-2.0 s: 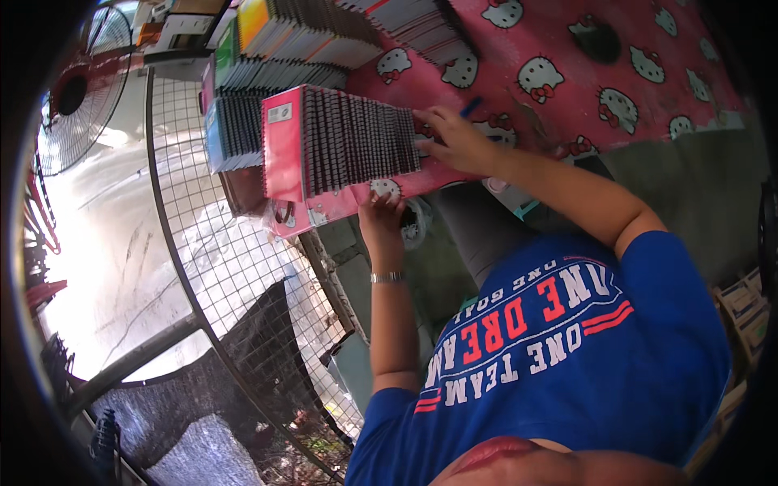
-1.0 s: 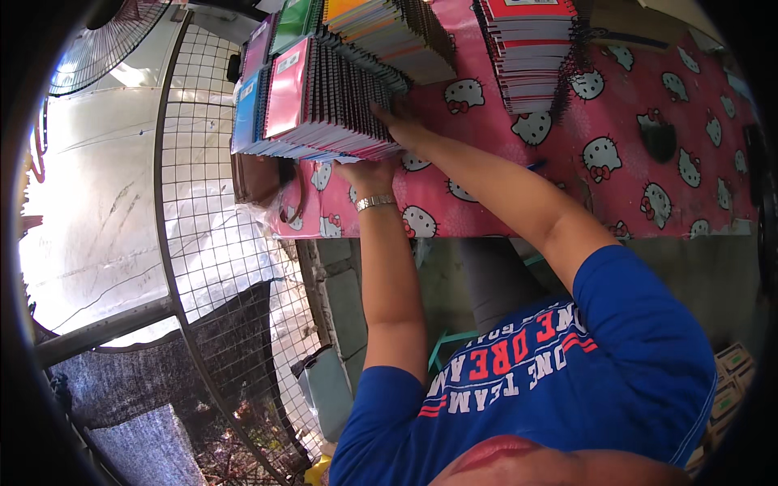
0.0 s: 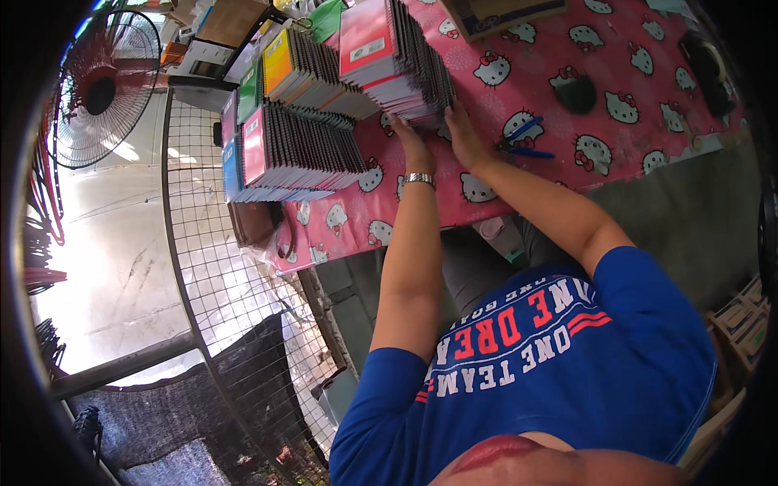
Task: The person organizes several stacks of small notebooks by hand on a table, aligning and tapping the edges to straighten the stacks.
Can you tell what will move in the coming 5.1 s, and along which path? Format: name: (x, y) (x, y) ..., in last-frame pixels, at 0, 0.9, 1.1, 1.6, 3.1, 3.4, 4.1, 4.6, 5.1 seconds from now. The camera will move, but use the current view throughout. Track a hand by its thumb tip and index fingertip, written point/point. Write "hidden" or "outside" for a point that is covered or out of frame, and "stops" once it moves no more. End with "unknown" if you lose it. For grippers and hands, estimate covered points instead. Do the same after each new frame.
stack of red spiral notebooks: (395, 61) (380, 149) (373, 161) (381, 158) stops
blue-handled cutting pliers: (517, 142) (517, 142) (517, 142) (513, 146) (419, 187) (420, 186) (421, 188) (419, 178) (427, 179)
left hand: (390, 112)/(407, 99) (282, 195)/(316, 159) (309, 151)/(324, 141) (330, 147)/(319, 130) (385, 206)/(389, 208) (391, 204)/(390, 208) (399, 198)/(393, 213) (393, 203)/(389, 205) (396, 205)/(393, 205)
right hand: (448, 109)/(447, 99) (411, 153)/(407, 126) (323, 145)/(367, 111) (521, 149)/(509, 126) (420, 151)/(410, 144) (425, 156)/(427, 149) (422, 154)/(417, 146) (436, 154)/(434, 147) (442, 152)/(436, 147)

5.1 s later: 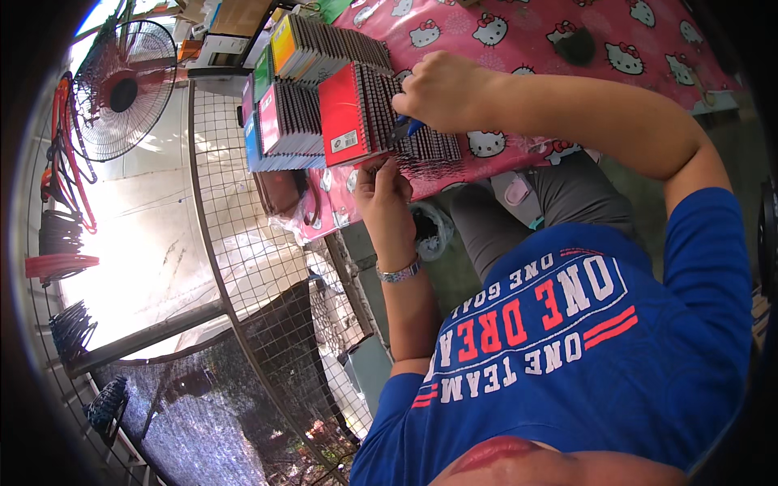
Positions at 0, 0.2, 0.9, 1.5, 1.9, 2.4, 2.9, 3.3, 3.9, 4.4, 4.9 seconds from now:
blue-handled cutting pliers: (406, 129) (412, 126) (416, 135) (422, 136) (432, 133) (426, 144) (428, 143) (435, 149) (445, 142) (447, 143) (447, 150)
bunch of black spiral clippings: (376, 175) (377, 175) (382, 172) (389, 171) (391, 171) (398, 174) (398, 177) (402, 177) (406, 181) (416, 179) (421, 176)
left hand: (390, 160)/(388, 161) (390, 159)/(387, 160) (400, 164)/(397, 164) (403, 164)/(398, 162) (405, 165)/(400, 167) (410, 165)/(405, 162) (414, 167)/(408, 165) (416, 168)/(407, 167) (424, 171)/(407, 169) (434, 171)/(419, 167) (438, 171)/(425, 164)
right hand: (429, 108)/(424, 104) (421, 108)/(417, 102) (440, 119)/(434, 111) (431, 117)/(431, 111) (438, 118)/(435, 111) (435, 126)/(433, 121) (448, 130)/(445, 124) (447, 133)/(446, 128) (457, 129)/(456, 125) stops

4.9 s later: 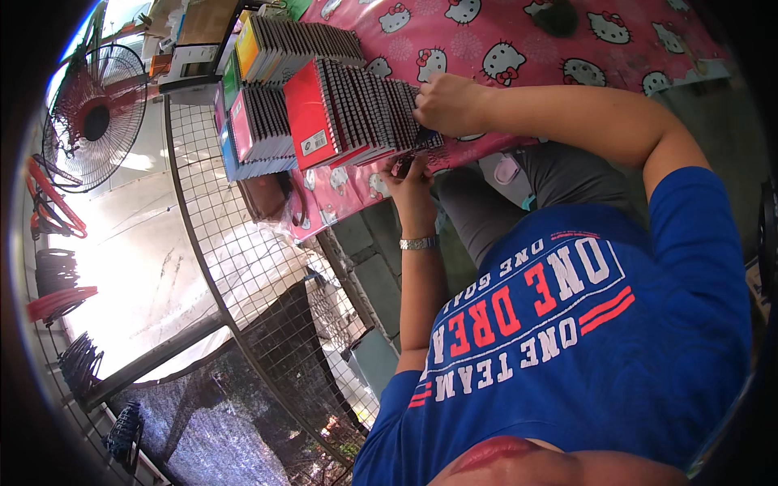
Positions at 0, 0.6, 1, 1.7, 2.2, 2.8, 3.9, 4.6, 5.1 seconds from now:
blue-handled cutting pliers: (425, 136) (431, 133) (436, 132) (436, 139) (441, 137) (446, 131) (448, 137) (459, 125) (479, 110)
bunch of black spiral clippings: (402, 165) (404, 165) (405, 164) (414, 163) (416, 163) (422, 160) (429, 156) (438, 150) (406, 221)
left hand: (419, 159)/(406, 152) (425, 156)/(404, 155) (426, 154)/(402, 156) (432, 153)/(405, 155) (435, 152)/(406, 156) (441, 151)/(411, 153) (446, 147)/(409, 153) (447, 145)/(423, 146) (395, 215)/(393, 213)
right hand: (435, 116)/(434, 112) (446, 116)/(448, 113) (450, 117)/(452, 114) (448, 121)/(449, 117) (456, 122)/(457, 119) (453, 117)/(449, 113) (462, 128)/(463, 124) (475, 118)/(472, 115) (488, 111)/(474, 97)

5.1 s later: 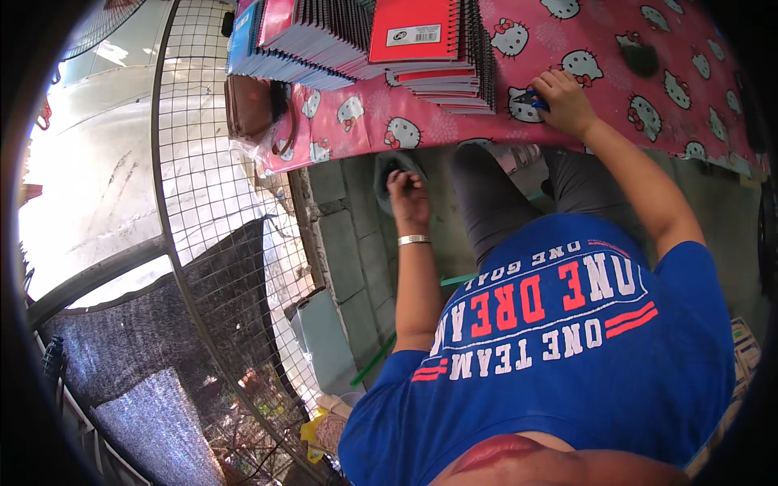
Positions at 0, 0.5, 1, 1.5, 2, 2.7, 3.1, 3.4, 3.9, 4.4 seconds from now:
blue-handled cutting pliers: (532, 100) (526, 99) (488, 72) (495, 72) (490, 68) (502, 70) (499, 71) (499, 73) stops
left hand: (398, 175)/(396, 172) (317, 195)/(310, 206) (450, 20)/outside (455, 26)/outside (445, 41)/outside (444, 53)/outside (442, 55)/outside (439, 53)/outside stops
right hand: (539, 104)/(535, 85) (528, 103)/(526, 84) (492, 95)/(486, 48) (485, 96)/(480, 65) (496, 98)/(491, 55) (500, 89)/(491, 62) (498, 81)/(487, 59) (502, 100)/(488, 76) (499, 93)/(491, 73) (499, 84)/(485, 70)

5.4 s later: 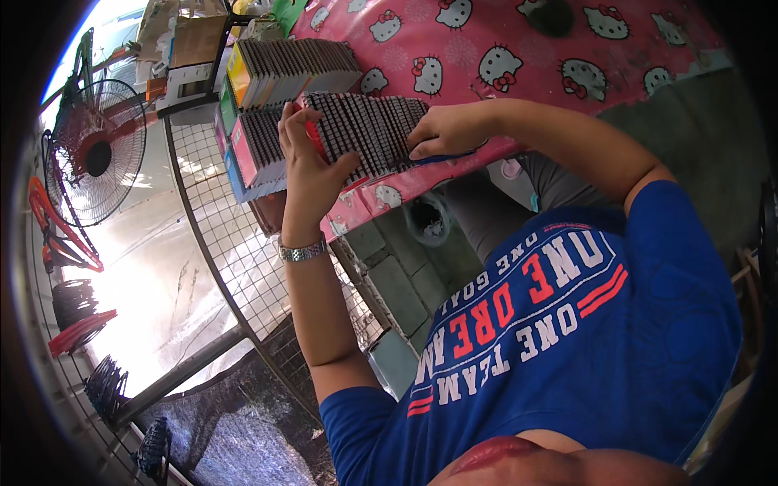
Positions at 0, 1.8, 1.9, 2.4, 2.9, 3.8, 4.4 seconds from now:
blue-handled cutting pliers: (432, 157) (436, 143) (437, 143) (439, 143) (441, 143) (450, 142) (443, 145)
left hand: (351, 154)/(316, 115) (350, 153)/(315, 114) (351, 152)/(317, 113) (350, 155)/(316, 115) (350, 154)/(316, 114) (401, 169)/(412, 145) (410, 168)/(415, 141)
right hand: (430, 168)/(418, 156) (439, 154)/(429, 141) (439, 158)/(428, 145) (448, 164)/(442, 156) (449, 158)/(438, 147) (460, 159)/(442, 138) (442, 158)/(435, 150)

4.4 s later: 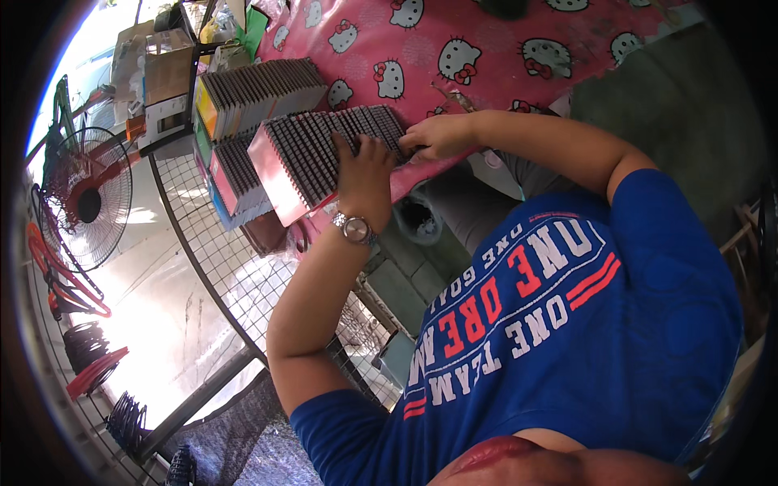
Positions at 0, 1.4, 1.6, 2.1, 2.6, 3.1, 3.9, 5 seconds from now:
left hand: (382, 178)/(384, 151) (385, 170)/(390, 155) (386, 170)/(390, 156) (387, 169)/(391, 156) (391, 169)/(396, 147) (396, 170)/(397, 146) (397, 168)/(400, 144) (400, 164)/(404, 146)
right hand: (413, 163)/(406, 156) (429, 167)/(415, 151) (426, 163)/(408, 151) (420, 163)/(410, 152) (433, 167)/(409, 154) (431, 155)/(414, 145) (428, 158)/(416, 147) (429, 158)/(425, 149)

